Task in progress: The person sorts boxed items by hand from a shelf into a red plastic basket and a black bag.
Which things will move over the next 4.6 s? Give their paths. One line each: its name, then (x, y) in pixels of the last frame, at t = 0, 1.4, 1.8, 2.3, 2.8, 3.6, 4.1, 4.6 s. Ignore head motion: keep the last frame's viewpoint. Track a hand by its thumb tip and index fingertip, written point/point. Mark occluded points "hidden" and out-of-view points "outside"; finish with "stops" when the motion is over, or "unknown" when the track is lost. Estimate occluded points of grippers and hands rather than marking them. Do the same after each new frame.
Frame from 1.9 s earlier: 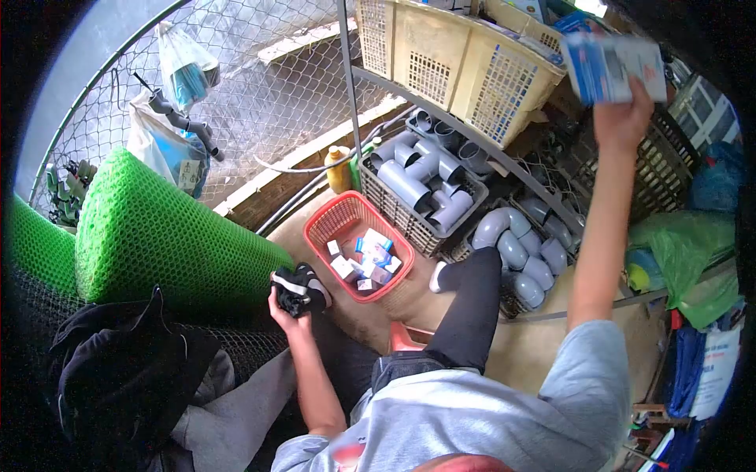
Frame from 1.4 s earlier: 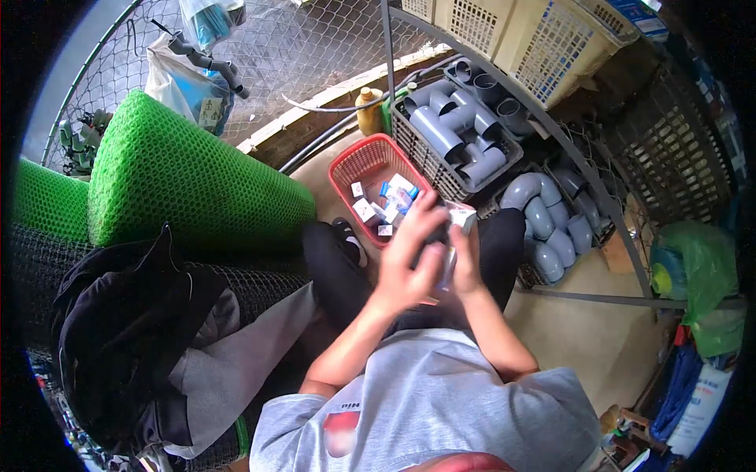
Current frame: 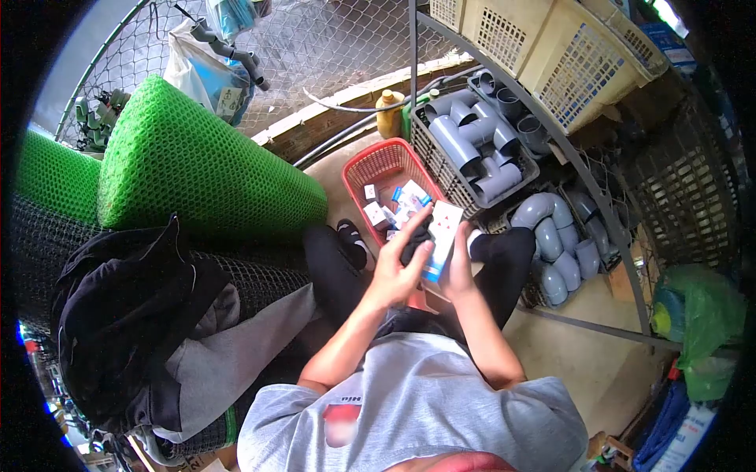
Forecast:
black wiping glove: (416, 244) (410, 238) (439, 219) (421, 244) (429, 252) (405, 254) (413, 247) (396, 267)
white and blue box: (441, 240) (441, 234) (468, 241) (462, 224) (481, 220) (451, 229) (430, 270) (419, 265)
left hand: (428, 246)/(426, 210) (393, 196)/(402, 195) (472, 261)/(472, 250) (399, 213)/(414, 230) (423, 235)/(435, 227) (395, 248)/(402, 239) (407, 265)/(429, 248) (417, 275)/(413, 240)
right hand: (461, 222)/(434, 207) (465, 223)/(435, 215) (492, 226)/(448, 201) (475, 223)/(458, 206) (457, 227)/(513, 200) (436, 253)/(474, 208) (418, 289)/(429, 238) (423, 278)/(425, 244)

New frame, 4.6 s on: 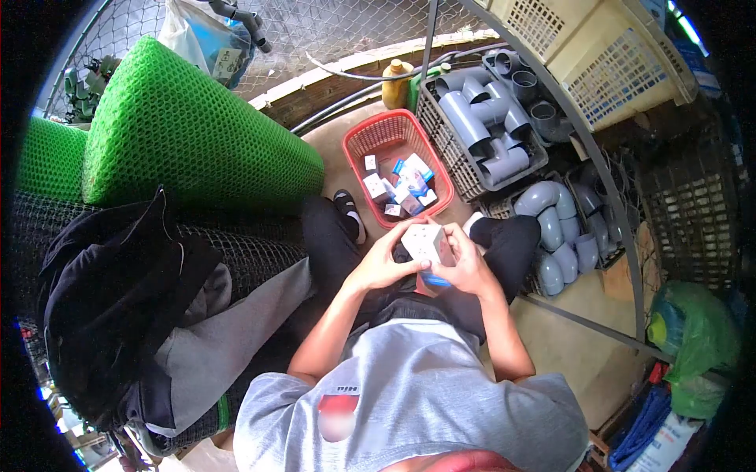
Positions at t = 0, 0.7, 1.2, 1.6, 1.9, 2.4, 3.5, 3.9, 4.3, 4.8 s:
black wiping glove: (403, 250) (388, 169) (402, 166) (401, 178) (380, 201) (309, 208) (467, 189) (430, 226) (462, 245) (464, 218)
white and blue box: (428, 250) (384, 147) (404, 142) (407, 150) stops
white and blue box: hidden hidden hidden hidden hidden hidden (505, 196) (472, 216) (454, 207) (474, 210)
left hand: (425, 260)/(422, 222) (387, 148)/(374, 152) (405, 146)/(395, 149) (399, 155)/(401, 157) (368, 166)/(381, 168) (277, 197)/(289, 184) (491, 239)/(501, 186) (414, 209)/(420, 187) (451, 271)/(465, 259) (464, 267)/(484, 251)
right hand: (431, 264)/(435, 227) (526, 205)/(531, 198) (528, 202)/(535, 198) (522, 203)/(528, 193) (629, 142)/(637, 127) (645, 55)/(650, 45) (527, 195)/(502, 172) (495, 201)/(476, 184) (481, 205)/(452, 194) (494, 207)/(458, 200)

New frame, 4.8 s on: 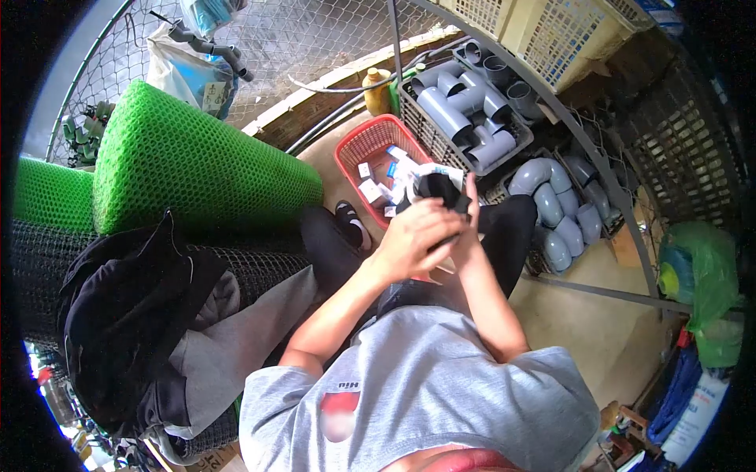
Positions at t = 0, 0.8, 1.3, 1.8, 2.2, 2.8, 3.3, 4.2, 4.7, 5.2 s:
black wiping glove: (437, 195) (419, 163) (440, 213) (405, 187) (415, 187) (391, 186) (423, 237) (409, 233) (387, 242) (345, 220)
white and blue box: (451, 189) (438, 222) (441, 242) (423, 238) (405, 250) (426, 215) (449, 204) (420, 211) (386, 205) (386, 205)
left hand: (446, 241)/(462, 222) (440, 210)/(454, 185) (426, 243)/(444, 238) (375, 181)/(412, 182) (371, 168)/(397, 189) (365, 190)/(383, 192) (404, 212)/(427, 207) (420, 236)/(409, 219) (393, 224)/(382, 225) (340, 191)/(341, 188)
right hand: (471, 183)/(434, 181) (453, 187)/(420, 176) (460, 189)/(420, 197) (439, 194)/(413, 177) (407, 222)/(405, 188) (442, 195)/(437, 182) (444, 197)/(472, 170) (416, 217)/(437, 192) (466, 207)/(477, 192) (627, 12)/(630, 7)

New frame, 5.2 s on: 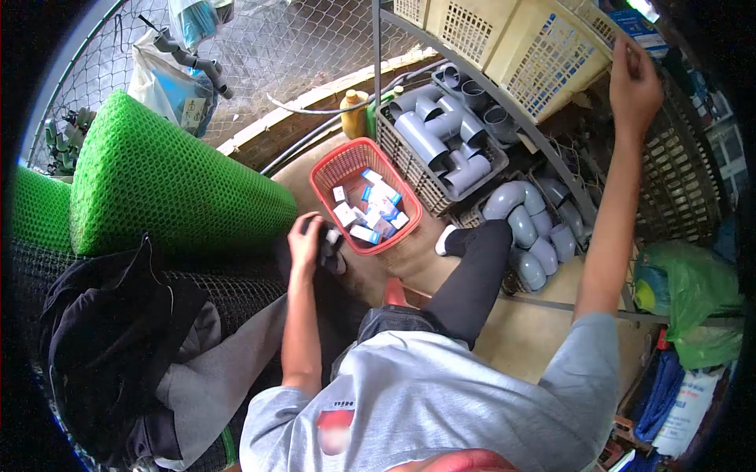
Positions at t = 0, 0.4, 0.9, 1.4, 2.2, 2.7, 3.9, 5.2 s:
black wiping glove: (324, 248) (293, 242) (291, 241) (364, 229) (400, 235) (378, 230) (375, 206) (387, 238)
white and blue box: hidden hidden outside (397, 214) (362, 221) (365, 203) (370, 243) (340, 207)
left hand: (319, 219)/(319, 215) (277, 224)/(281, 220) (269, 227)/(279, 221) (366, 223)/(370, 188) (357, 210)/(352, 177) (349, 207)/(348, 175) (362, 207)/(354, 177) (356, 206)/(304, 175)
right hand: (617, 48)/(621, 41) (584, 27)/(584, 20) (583, 6)/(589, 1) (420, 232)/(424, 186) (423, 223)/(399, 214) (378, 269)/(377, 227) (386, 248)/(374, 215) (397, 224)/(390, 216)

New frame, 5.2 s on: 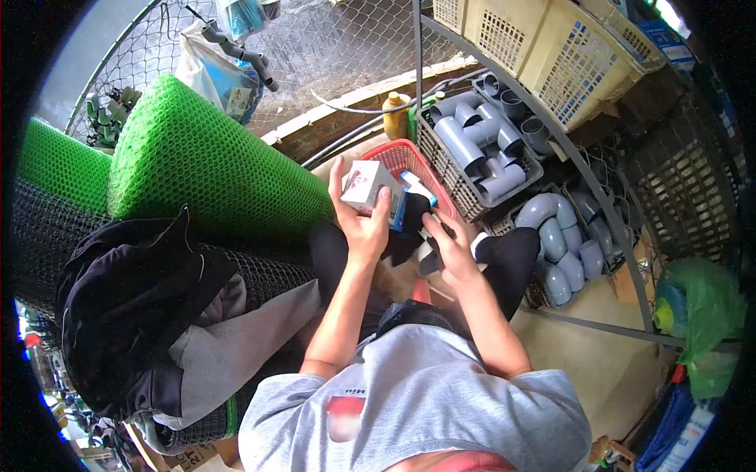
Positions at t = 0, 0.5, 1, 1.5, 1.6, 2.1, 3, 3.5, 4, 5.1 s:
black wiping glove: (416, 230) (389, 212) (413, 194) (409, 206) (401, 191) (390, 214) (467, 264) (484, 266) (509, 265) (536, 251)
white and blue box: (372, 191) (374, 185) (393, 205) (392, 214) (387, 213) (368, 201) (406, 239) (430, 216) stops
left hand: (388, 194)/(342, 161) (356, 187)/(365, 159) (403, 209)/(362, 162) (399, 224)/(388, 171) (399, 216)/(386, 171) (349, 197)/(384, 183) (415, 226)/(404, 224) (434, 173)/(428, 167) (607, 31)/(617, 20) outside
right hand: (427, 217)/(421, 210) (392, 254)/(388, 222) (418, 201)/(412, 181) (410, 220)/(408, 192) (403, 225)/(404, 196) (402, 262)/(393, 237) (480, 260)/(474, 262) (502, 267)/(488, 261) (526, 274)/(515, 265) (537, 268)/(532, 260)

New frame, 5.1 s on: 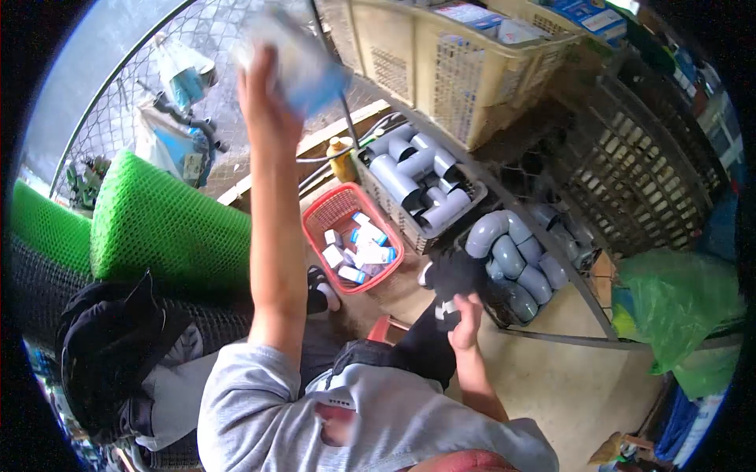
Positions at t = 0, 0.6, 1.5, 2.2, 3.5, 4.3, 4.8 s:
black wiping glove: (454, 281) (293, 259) (294, 279) (337, 276) (347, 277) (347, 289) (400, 280)
white and blue box: (295, 61) (274, 251) (254, 259) (281, 257) (337, 298) (337, 292) (346, 268)
left hand: (270, 58)/(287, 41) (271, 250)/(277, 240) (251, 259)/(238, 243) (292, 262)/(255, 235) (344, 322)/(329, 293) (328, 281)/(338, 285) (340, 260)/(336, 268)
right hand: (456, 297)/(451, 290) (294, 287)/(297, 258) (301, 298)/(301, 269) (327, 284)/(329, 272) (357, 278)/(336, 279) (373, 307)/(359, 285) (403, 288)/(408, 279)

